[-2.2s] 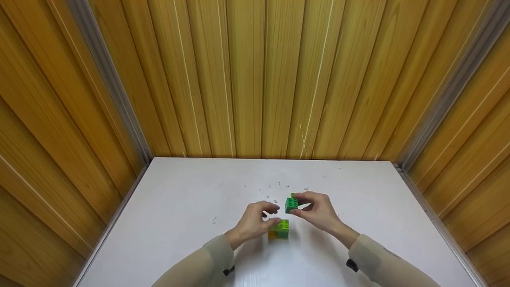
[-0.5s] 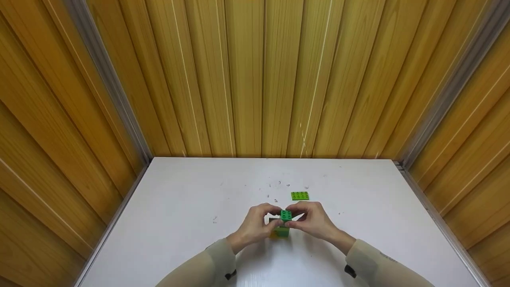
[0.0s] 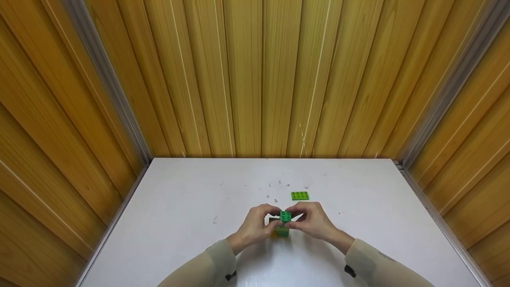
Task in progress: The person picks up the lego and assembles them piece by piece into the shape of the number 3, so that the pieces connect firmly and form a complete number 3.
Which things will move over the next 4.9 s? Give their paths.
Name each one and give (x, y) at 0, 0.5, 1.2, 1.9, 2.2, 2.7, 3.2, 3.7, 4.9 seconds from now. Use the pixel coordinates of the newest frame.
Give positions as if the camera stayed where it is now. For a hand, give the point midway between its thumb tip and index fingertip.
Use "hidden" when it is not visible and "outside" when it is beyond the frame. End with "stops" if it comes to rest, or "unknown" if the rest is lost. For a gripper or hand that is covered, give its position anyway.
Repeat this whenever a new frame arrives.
right hand: (288, 222) (287, 222) (286, 222) (289, 220) (292, 218) (296, 209) (302, 204) (307, 202) (307, 199)

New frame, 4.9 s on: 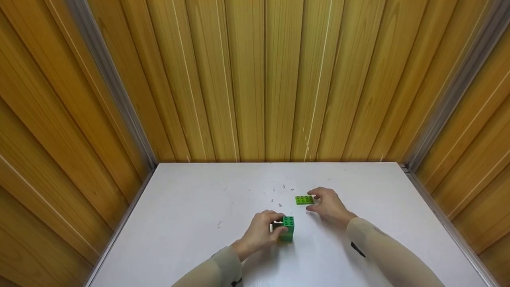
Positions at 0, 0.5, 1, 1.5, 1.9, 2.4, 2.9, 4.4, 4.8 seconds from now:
lime green flat lego plate: (304, 200) (304, 200) (302, 201) (302, 200) (302, 201) (300, 201) (298, 200) (291, 203) (288, 205)
left hand: (293, 227) (293, 227) (293, 227) (293, 226) (292, 227) (293, 227) (292, 226) (287, 212) (285, 209)
right hand: (311, 204) (309, 201) (309, 203) (310, 204) (310, 205) (309, 204) (306, 203) (299, 208) (295, 211)

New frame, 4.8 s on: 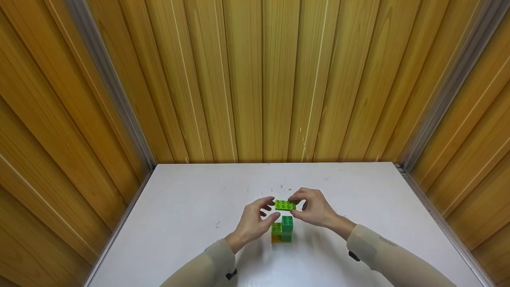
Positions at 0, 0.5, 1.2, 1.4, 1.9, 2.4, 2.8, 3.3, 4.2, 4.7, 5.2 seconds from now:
dark green square lego block: (288, 222) (288, 222) (288, 222) (288, 222) (288, 222) (288, 222) (288, 222) (288, 222) (288, 225) (290, 217) (289, 212)
lime green flat lego plate: (285, 205) (283, 208) (281, 213) (281, 215) (282, 217) (282, 219) (282, 218) (282, 218) (282, 218) (283, 209) (284, 204)
left hand: (282, 208) (282, 209) (282, 215) (282, 217) (283, 220) (283, 222) (283, 222) (281, 221) (281, 225) (281, 217) (282, 213)
right hand: (293, 210) (290, 213) (290, 216) (291, 218) (292, 221) (292, 221) (292, 221) (292, 219) (293, 224) (295, 219) (296, 214)

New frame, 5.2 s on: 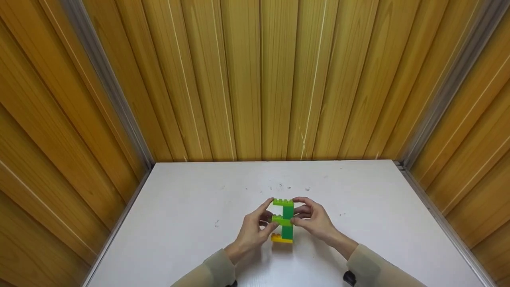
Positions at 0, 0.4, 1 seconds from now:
dark green square lego block: (288, 212) (287, 204) (288, 199)
lime green flat lego plate: (283, 203) (281, 196) (283, 192)
yellow, green and lime lego stack: (284, 230) (285, 224) (286, 218)
left hand: (281, 213) (280, 206) (281, 202)

